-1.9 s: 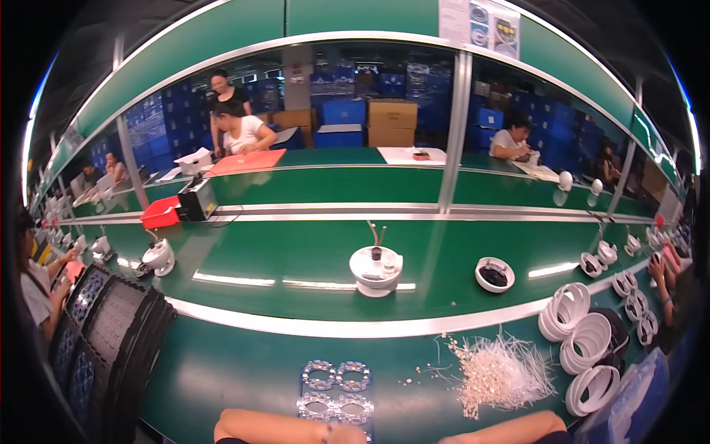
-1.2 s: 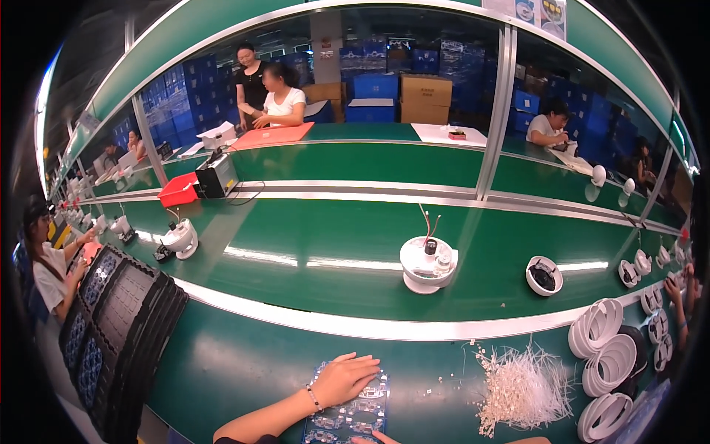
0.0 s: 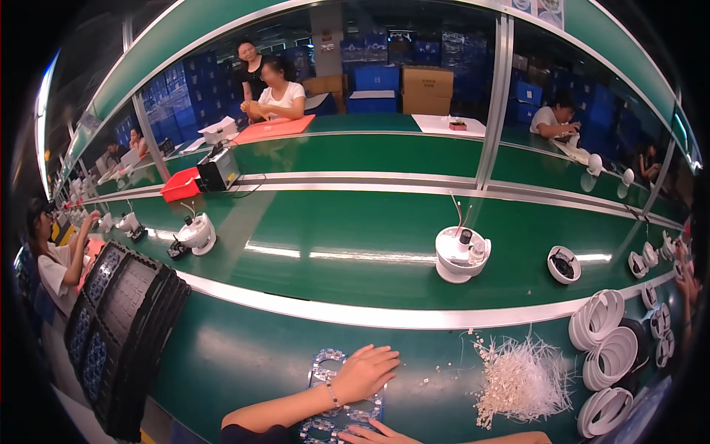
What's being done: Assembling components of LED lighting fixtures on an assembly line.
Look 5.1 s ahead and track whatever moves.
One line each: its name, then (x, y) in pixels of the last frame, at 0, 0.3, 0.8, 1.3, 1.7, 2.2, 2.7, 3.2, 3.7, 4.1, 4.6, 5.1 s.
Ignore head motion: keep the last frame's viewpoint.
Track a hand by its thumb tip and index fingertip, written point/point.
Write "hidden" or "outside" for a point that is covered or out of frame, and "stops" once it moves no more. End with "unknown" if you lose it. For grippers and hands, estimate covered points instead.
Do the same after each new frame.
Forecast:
left hand: (392, 373)/(395, 364) (376, 363)/(378, 356) (382, 363)/(379, 359) (372, 359)/(376, 351) (377, 363)/(379, 360) (388, 376)/(390, 372) (381, 373)/(376, 367) (383, 371)/(381, 366) (360, 370)/(360, 362) (353, 371)/(352, 367) (367, 371)/(369, 366) (353, 363)/(353, 357)

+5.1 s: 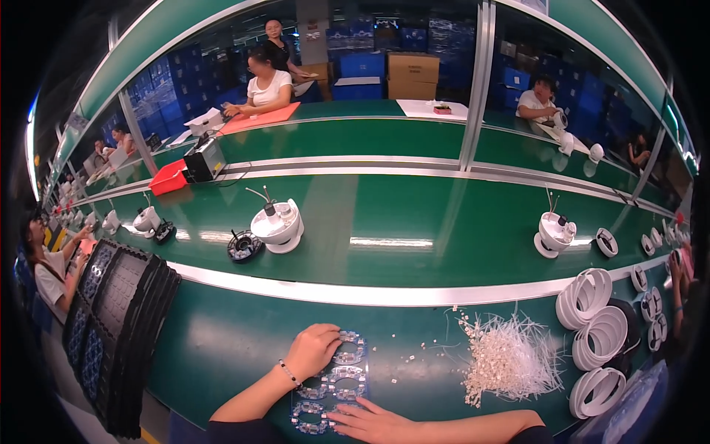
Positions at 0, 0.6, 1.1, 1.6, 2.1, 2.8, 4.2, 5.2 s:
black round plate with circuit board: (244, 246) (244, 246) (244, 246) (244, 246) (244, 246) (296, 248) (356, 244) (401, 266)
white plastic ring cover: (598, 392) (598, 392) (598, 392) (598, 392) (598, 392) (600, 390) (444, 392) (476, 321)
left hand: (338, 343)/(338, 338) (325, 347)/(324, 343) (321, 344)/(321, 340) (410, 332)/(431, 303) (398, 244)/(415, 221) (288, 232)/(284, 214) (337, 248)/(327, 229) (391, 282)/(379, 255)

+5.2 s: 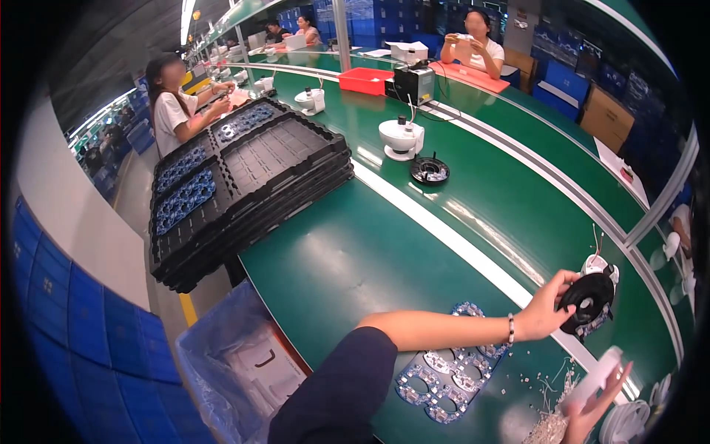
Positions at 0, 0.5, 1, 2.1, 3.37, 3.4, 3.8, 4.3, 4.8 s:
black round plate with circuit board: (586, 303) (564, 347) (553, 333) (556, 339) (602, 285) stops
white plastic ring cover: (595, 383) (591, 336) (619, 354) (565, 339) (603, 286) stops
black round plate with circuit board: (429, 171) (429, 171) (429, 171) (429, 171) (429, 171) (429, 171) (506, 227) (540, 251) (572, 309)
left hand: (573, 310)/(579, 282) (563, 302)/(578, 330) (555, 292)/(583, 318) (555, 306)/(571, 322) (530, 220)/(540, 206) (524, 218)/(534, 203) (505, 222)/(510, 194) (535, 237)/(534, 226) (566, 291)/(568, 282)
right hand: (565, 402)/(618, 359) (543, 356)/(616, 321) (566, 396)/(639, 335) (521, 350)/(593, 331) unknown

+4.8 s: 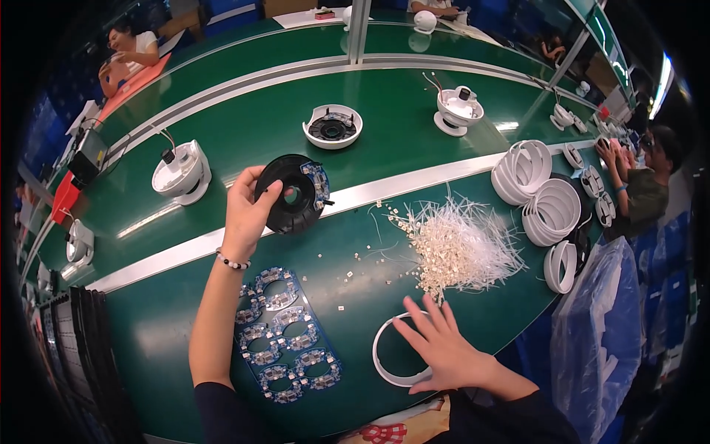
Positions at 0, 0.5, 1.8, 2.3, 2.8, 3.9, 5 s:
black round plate with circuit board: (292, 194) (351, 246) (340, 246) (346, 247) (320, 246) (233, 200) (272, 194)
white plastic ring cover: (407, 349) (364, 254) (341, 251) (348, 245) (321, 247) (234, 198) (272, 192)
left hand: (279, 181)/(276, 170) (328, 224)/(337, 209) (276, 209)/(350, 203) (328, 215)/(354, 201) (251, 198)/(326, 191) (205, 187)/(215, 184) (280, 293)/(280, 285)
right hand: (412, 388)/(398, 323) (365, 301)/(390, 193) (361, 297)/(355, 198) (353, 293)/(364, 182) (350, 298)/(323, 175) (301, 339)/(290, 318) (302, 342)/(288, 319)

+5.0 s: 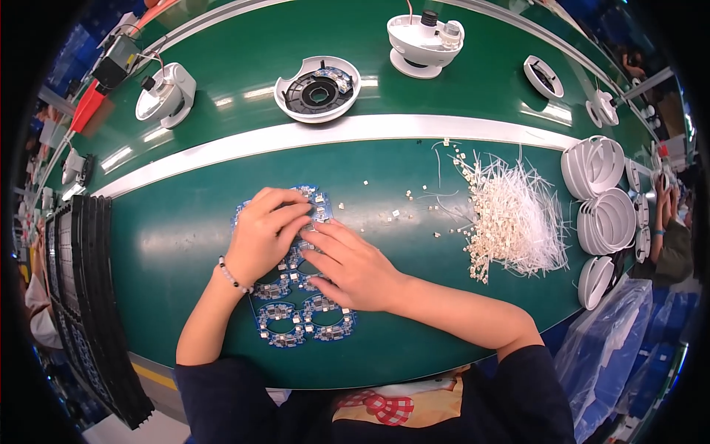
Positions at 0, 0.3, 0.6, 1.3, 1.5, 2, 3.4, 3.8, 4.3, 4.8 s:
left hand: (303, 219)/(306, 210) (300, 223)/(299, 217) (283, 214)/(286, 204) (253, 238)/(250, 230) (253, 232)/(252, 227) (254, 233)/(252, 228) (260, 218)/(260, 210) (251, 216)/(248, 208) (235, 212)/(236, 203) (234, 223)/(234, 220)

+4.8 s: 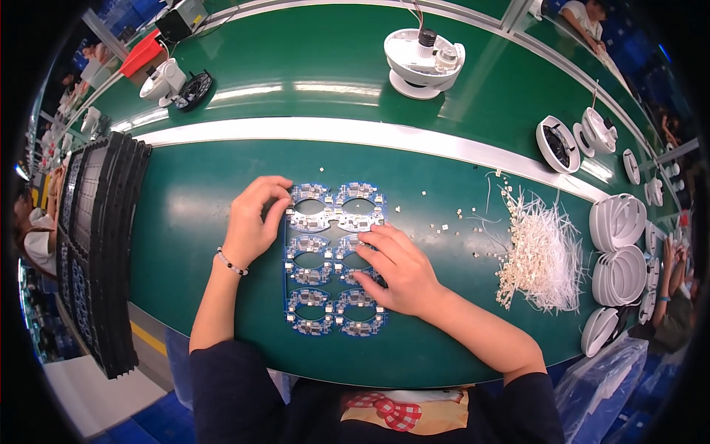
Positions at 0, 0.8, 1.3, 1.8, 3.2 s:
left hand: (287, 200)/(287, 197) (287, 210)/(285, 203) (283, 209)/(281, 206) (285, 215)/(284, 208) (323, 259)/(324, 250)

